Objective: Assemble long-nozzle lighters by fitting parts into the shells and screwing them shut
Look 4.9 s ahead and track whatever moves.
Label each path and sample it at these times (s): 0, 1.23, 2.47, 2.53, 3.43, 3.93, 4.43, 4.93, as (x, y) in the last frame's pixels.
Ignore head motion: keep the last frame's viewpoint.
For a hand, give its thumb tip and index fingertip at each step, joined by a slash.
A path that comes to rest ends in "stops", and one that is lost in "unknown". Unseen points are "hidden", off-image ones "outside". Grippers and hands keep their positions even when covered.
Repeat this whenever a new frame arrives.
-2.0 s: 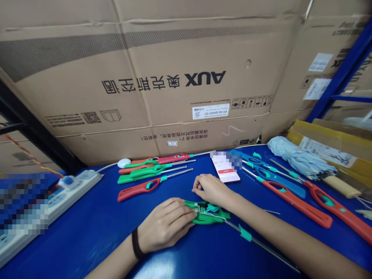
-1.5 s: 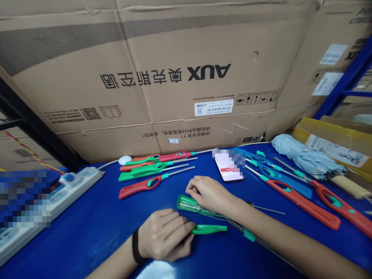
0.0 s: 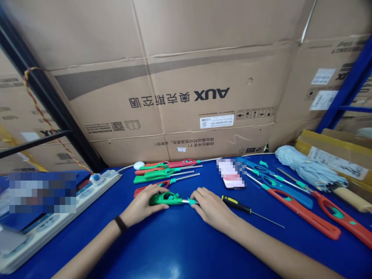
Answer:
green long-nozzle lighter: (172, 198) (165, 188) stops
green lighter shell half: (164, 200) (157, 192) stops
red long-nozzle lighter: (160, 185) hidden (233, 230) (235, 233) (229, 233) (229, 233) (240, 237) (235, 229)
black and yellow screwdriver: (241, 207) (241, 207) (221, 179) (217, 182) (209, 196) (208, 196) (218, 198) (223, 195)
right hand: (194, 204)/(191, 203) (202, 198)/(204, 191) (222, 174)/(221, 162) (218, 179)/(217, 167) (209, 197)/(207, 181) (208, 198)/(205, 181) (220, 184)/(213, 191) (233, 177)/(217, 190)

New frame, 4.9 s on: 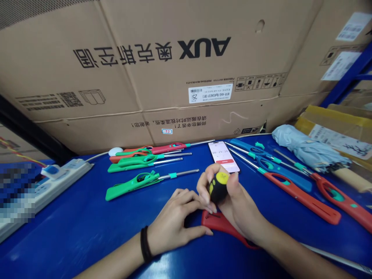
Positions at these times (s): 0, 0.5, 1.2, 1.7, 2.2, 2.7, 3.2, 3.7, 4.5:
black and yellow screwdriver: (217, 191) (218, 192) (212, 197) (214, 194) (211, 191) (219, 192) (222, 199) (219, 191) (217, 187)
right hand: (233, 168)/(209, 186) (230, 165)/(211, 198) (222, 178)/(197, 198) (227, 179)/(203, 188) (220, 174)/(206, 191) (224, 163)/(202, 193) (228, 162)/(206, 192) (229, 172)/(204, 184) (228, 167)/(206, 182)

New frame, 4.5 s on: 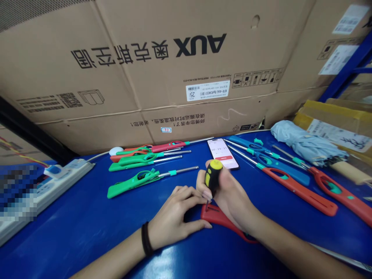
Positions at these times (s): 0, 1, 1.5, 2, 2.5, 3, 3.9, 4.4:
right hand: (223, 161)/(204, 176) (226, 154)/(206, 185) (224, 158)/(204, 174) (221, 158)/(201, 179) (224, 161)/(202, 177) (218, 167)/(203, 178) (219, 165)/(199, 180) (221, 165)/(201, 178)

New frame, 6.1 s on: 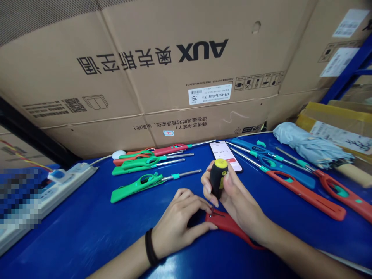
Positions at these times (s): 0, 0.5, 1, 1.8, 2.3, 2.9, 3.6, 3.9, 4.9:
red long-nozzle lighter: (233, 226) (238, 229) (235, 234) (232, 230) (232, 231) (237, 240) (239, 240) (241, 241) (244, 240)
black and yellow screwdriver: (217, 180) (216, 187) (206, 189) (205, 187) (203, 188) (200, 192) stops
left hand: (217, 228)/(212, 216) (210, 214)/(210, 216) (209, 214)/(208, 217) (204, 212)/(204, 214) (204, 211)/(203, 214) (203, 222)/(199, 227) (205, 225)/(205, 230) (205, 222)/(199, 224) (212, 218)/(197, 219)
right hand: (223, 173)/(209, 174) (198, 193)/(203, 188) (199, 189)/(198, 185) (200, 189)/(200, 186) (202, 190)/(200, 187) (198, 196)/(197, 187) (202, 197)/(197, 187) unknown

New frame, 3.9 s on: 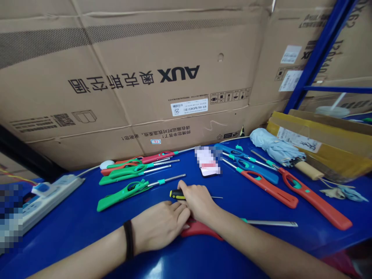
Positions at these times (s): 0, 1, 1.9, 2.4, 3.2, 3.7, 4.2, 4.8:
red long-nozzle lighter: (207, 231) (210, 229) (210, 229) (211, 229) (196, 235) (190, 251) (181, 271) (199, 230)
black and yellow screwdriver: (183, 195) (183, 194) (207, 161) (208, 164) (231, 224) (232, 227) (234, 231) (210, 189)
left hand: (186, 222)/(181, 225) (189, 216)/(178, 219) (147, 219)/(156, 219) (200, 243)/(199, 214) (209, 254)/(199, 222) unknown

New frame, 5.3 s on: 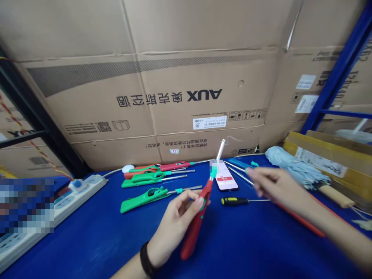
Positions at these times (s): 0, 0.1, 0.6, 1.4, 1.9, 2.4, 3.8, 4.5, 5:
red long-nozzle lighter: (201, 205) (194, 195) (198, 197) (198, 197) (207, 195) (206, 194) (211, 180) (223, 214) (222, 224)
red lighter shell half: hidden hidden hidden hidden hidden hidden (215, 186) (219, 231) (220, 245)
left hand: (204, 198)/(201, 207) (199, 193)/(197, 199) (196, 207)/(203, 204) (199, 207)/(202, 212) (207, 207)/(203, 217) (212, 192)/(213, 202) (210, 186)/(213, 185) (217, 215)/(222, 217) (221, 215)/(219, 217)
right hand: (246, 169)/(255, 188) (215, 189)/(216, 198) (199, 203)/(198, 200) (200, 200)/(204, 206) (205, 201)/(211, 208) (211, 186)/(211, 195) (215, 177)/(209, 184) (227, 214)/(221, 217) (239, 234)/(239, 242)

